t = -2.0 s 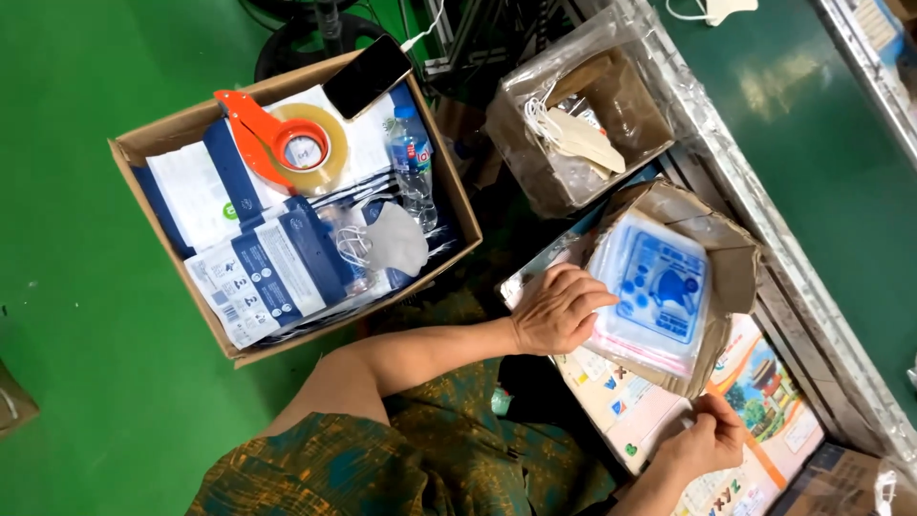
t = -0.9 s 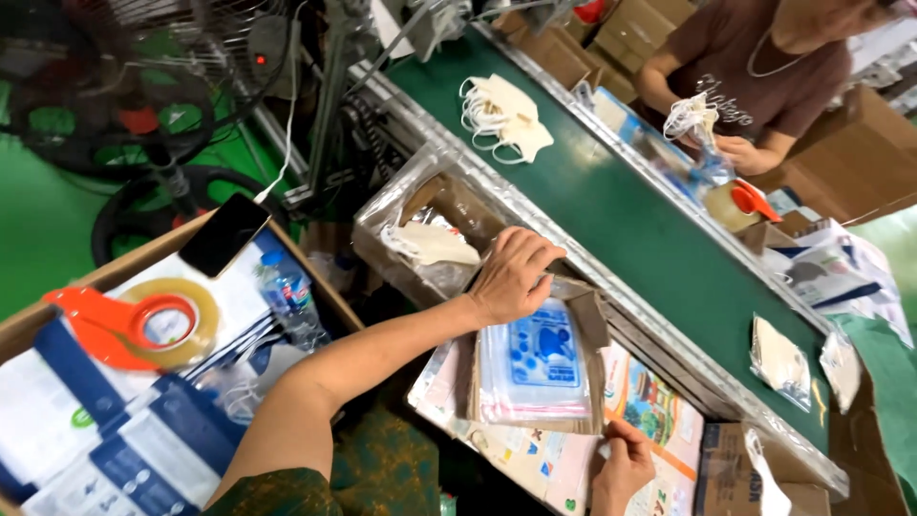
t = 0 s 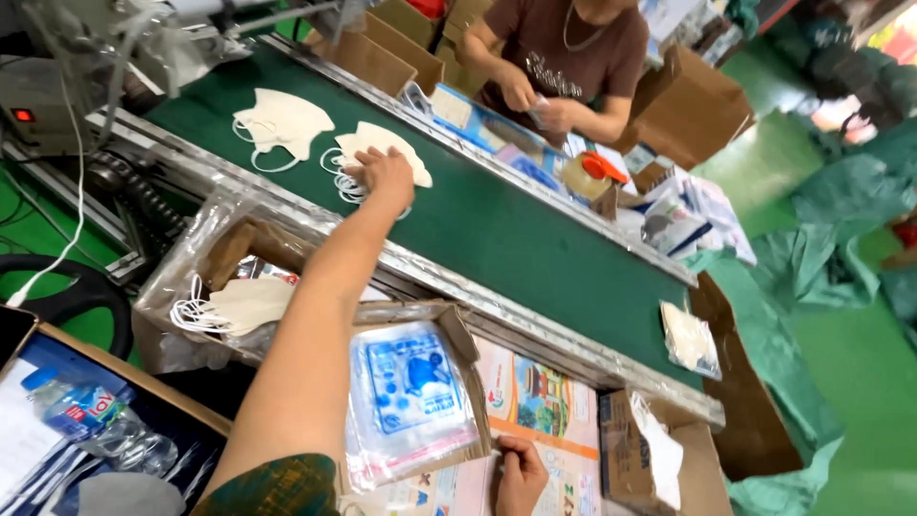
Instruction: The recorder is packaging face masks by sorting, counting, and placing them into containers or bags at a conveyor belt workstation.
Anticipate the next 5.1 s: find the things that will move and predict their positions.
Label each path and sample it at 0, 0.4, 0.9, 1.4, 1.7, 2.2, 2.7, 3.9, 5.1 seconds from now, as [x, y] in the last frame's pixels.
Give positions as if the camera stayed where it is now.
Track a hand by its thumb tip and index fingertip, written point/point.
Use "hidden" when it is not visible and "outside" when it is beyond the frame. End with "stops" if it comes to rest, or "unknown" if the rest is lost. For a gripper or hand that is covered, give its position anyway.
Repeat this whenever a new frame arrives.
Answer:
stack of cream face masks: [380, 158] [490, 307] outside [571, 487] outside outside outside outside outside
clear plastic bag with blue print: [408, 390] [408, 390] [408, 390] [408, 390] [408, 390] [408, 390] [408, 390] outside outside
left hand: [402, 182]/[390, 150] [468, 298]/[487, 287] [458, 453]/[477, 427] [530, 515]/[532, 488] outside/[551, 480] outside/[558, 462] [515, 499]/[528, 477] outside/[578, 491] outside
right hand: [511, 454]/[506, 444] [572, 442]/[595, 409] outside/[593, 492] outside/[614, 502] outside/[566, 511] outside/[570, 510] outside outside/[577, 511] outside

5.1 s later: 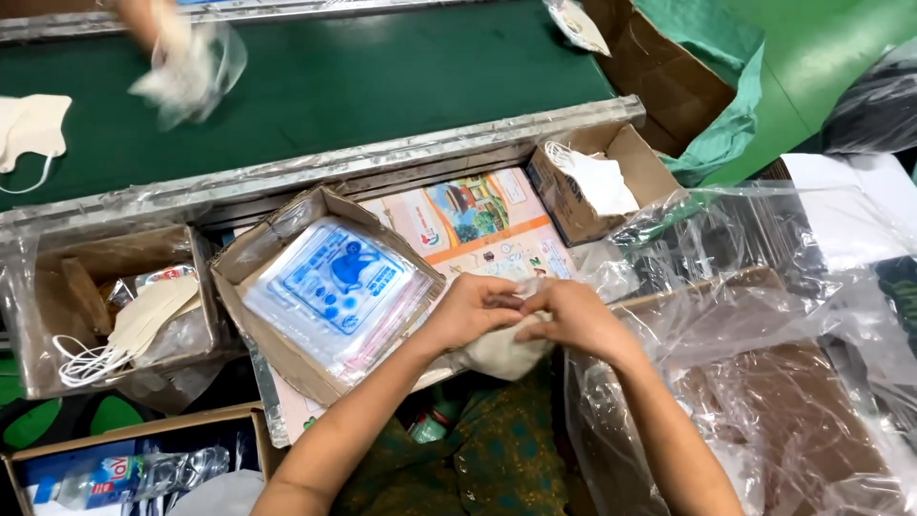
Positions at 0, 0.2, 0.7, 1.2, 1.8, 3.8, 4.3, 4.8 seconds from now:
stack of cream face masks: [509, 341] [508, 341] [514, 360] [527, 348] [517, 373] [467, 112] stops
stack of cream face masks: [32, 129] [32, 129] [32, 129] [32, 129] [32, 129] [32, 129] [32, 129] [146, 115]
clear plastic bag with blue print: [509, 338] [511, 331] [517, 351] [527, 343] [512, 365] [473, 110] stops
left hand: [518, 321]/[527, 301] [508, 304]/[516, 265] [520, 338]/[537, 287] [521, 317]/[526, 265] [475, 321]/[501, 304] [237, 159]/[226, 133] [182, 162]/[128, 83] [152, 123]/[137, 93]
right hand: [522, 340]/[524, 319] [565, 276]/[568, 263] [619, 286]/[627, 282] [733, 416]/[752, 385] [585, 342]/[568, 319] unknown

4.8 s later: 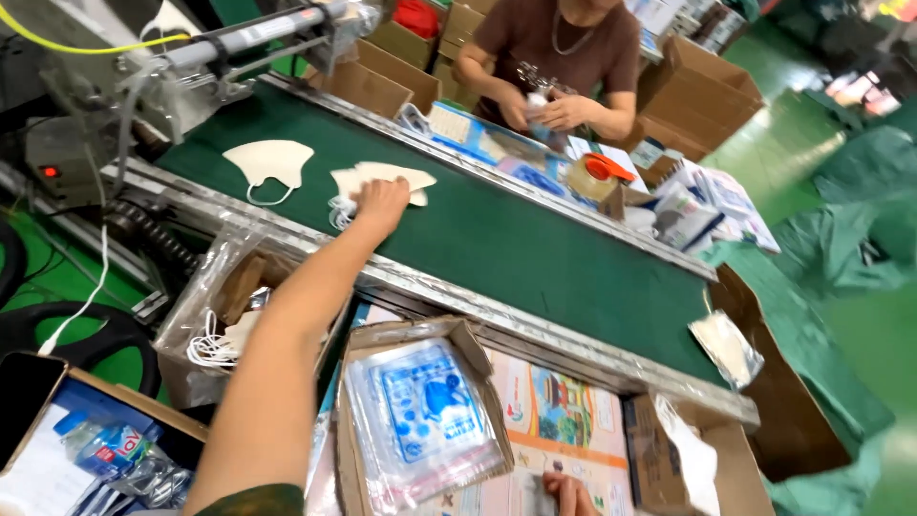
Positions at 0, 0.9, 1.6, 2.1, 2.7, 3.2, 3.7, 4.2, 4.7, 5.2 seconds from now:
stack of cream face masks: [380, 186] [637, 502] outside outside outside outside [526, 449] [541, 471] outside outside
clear plastic bag with blue print: [423, 410] [423, 410] [423, 410] [423, 410] [423, 410] [438, 401] [438, 403] [548, 484] outside outside
left hand: [396, 201]/[403, 181] [552, 502]/[550, 443] outside/[576, 479] outside [471, 427]/[467, 424] [485, 404]/[482, 403] [486, 428]/[488, 419] [547, 512]/[572, 470] outside outside
right hand: [577, 485]/[563, 484] outside/[685, 510] outside/[578, 514] outside/[592, 497] outside outside [510, 479]/[521, 461] [567, 506]/[569, 487] outside outside

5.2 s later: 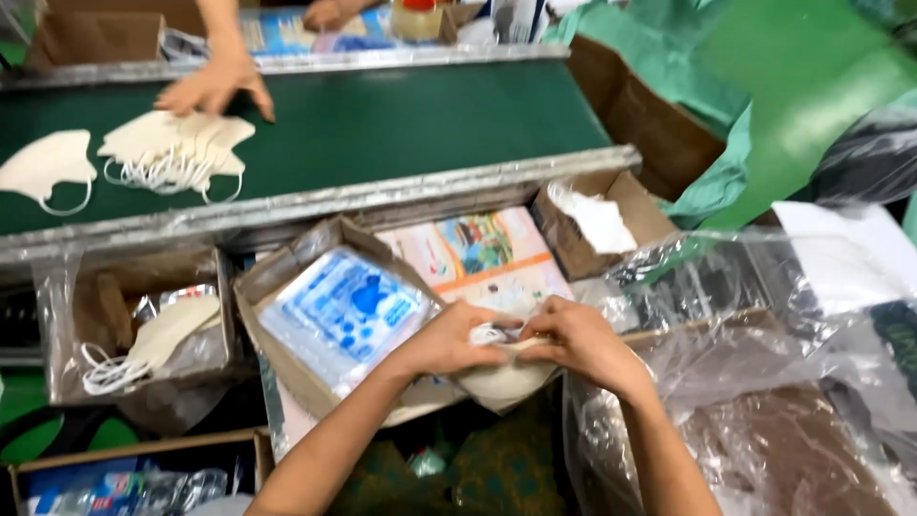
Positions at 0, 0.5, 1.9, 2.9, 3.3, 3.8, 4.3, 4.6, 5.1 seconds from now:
stack of cream face masks: [504, 365] [519, 375] [527, 375] [515, 212] [583, 123] stops
stack of cream face masks: [50, 165] [50, 165] [50, 165] [50, 165] [50, 165] [50, 165] [50, 165] [50, 165] [171, 146]
clear plastic bag with blue print: [504, 365] [520, 362] [524, 364] [511, 202] [588, 123] stops
left hand: [502, 364]/[516, 331] [513, 349]/[531, 302] [504, 337]/[510, 283] [365, 231]/[347, 197] [323, 234]/[304, 203] [299, 193]/[280, 162] [272, 183]/[255, 151] [266, 176]/[248, 138] [201, 164]/[170, 128]
right hand: [522, 356]/[524, 337] [550, 333]/[552, 320] [582, 344]/[568, 320] [538, 214]/[551, 215] [479, 264]/[475, 254] [491, 301]/[498, 302] [494, 306]/[493, 308] stops

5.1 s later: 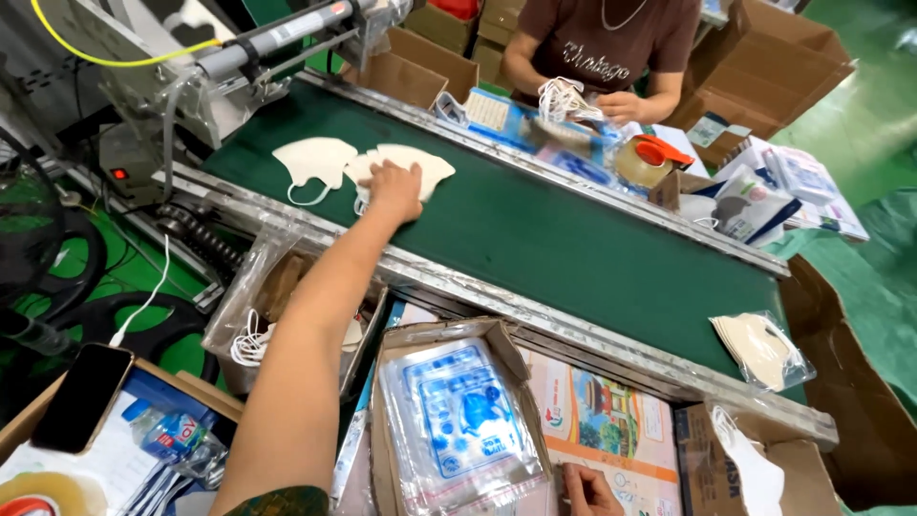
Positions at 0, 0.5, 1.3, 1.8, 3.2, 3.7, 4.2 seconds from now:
stack of cream face masks: [401, 173] [578, 368] [645, 494] outside [553, 482] [569, 450] outside
clear plastic bag with blue print: [458, 416] [458, 416] [458, 416] [458, 416] [476, 400] [557, 467] outside
left hand: [418, 201]/[415, 166] [555, 361]/[575, 336] outside/[607, 493] outside/[601, 468] [518, 410]/[517, 404] [557, 457]/[575, 409] outside/[672, 486]
right hand: [570, 468]/[570, 468] [633, 430]/[664, 379] outside outside [542, 495]/[552, 468] [590, 465]/[606, 443] outside

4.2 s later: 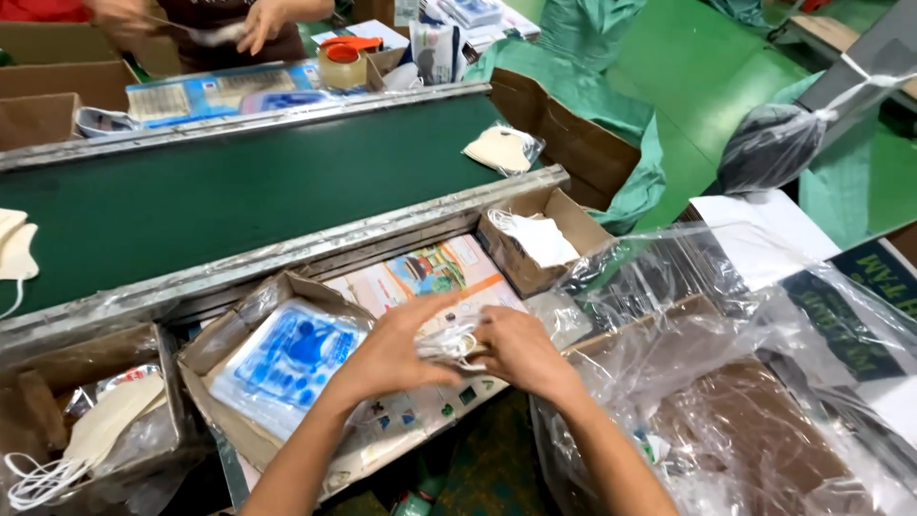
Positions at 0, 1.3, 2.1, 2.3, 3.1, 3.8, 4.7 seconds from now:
stack of cream face masks: [451, 344] [476, 393] [477, 381] [471, 392] [436, 265] [408, 187] [408, 187]
clear plastic bag with blue print: [447, 348] [481, 387] [478, 376] [471, 386] [436, 256] [415, 185] [415, 185]
shallow cardboard box of plastic bags: [279, 370] [279, 370] [279, 370] [279, 370] [279, 370] [275, 391] [271, 402]
left hand: [455, 369]/[449, 294] [488, 372]/[493, 324] [471, 352]/[475, 311] [436, 358]/[455, 333] [326, 298]/[310, 268] [250, 432]/[189, 410] [203, 435]/[157, 418]
right hand: [476, 362]/[478, 344] [574, 311]/[581, 308] [535, 358]/[520, 335] [536, 358]/[517, 340] [489, 264]/[507, 265] [383, 366]/[386, 335] [283, 452]/[266, 400]

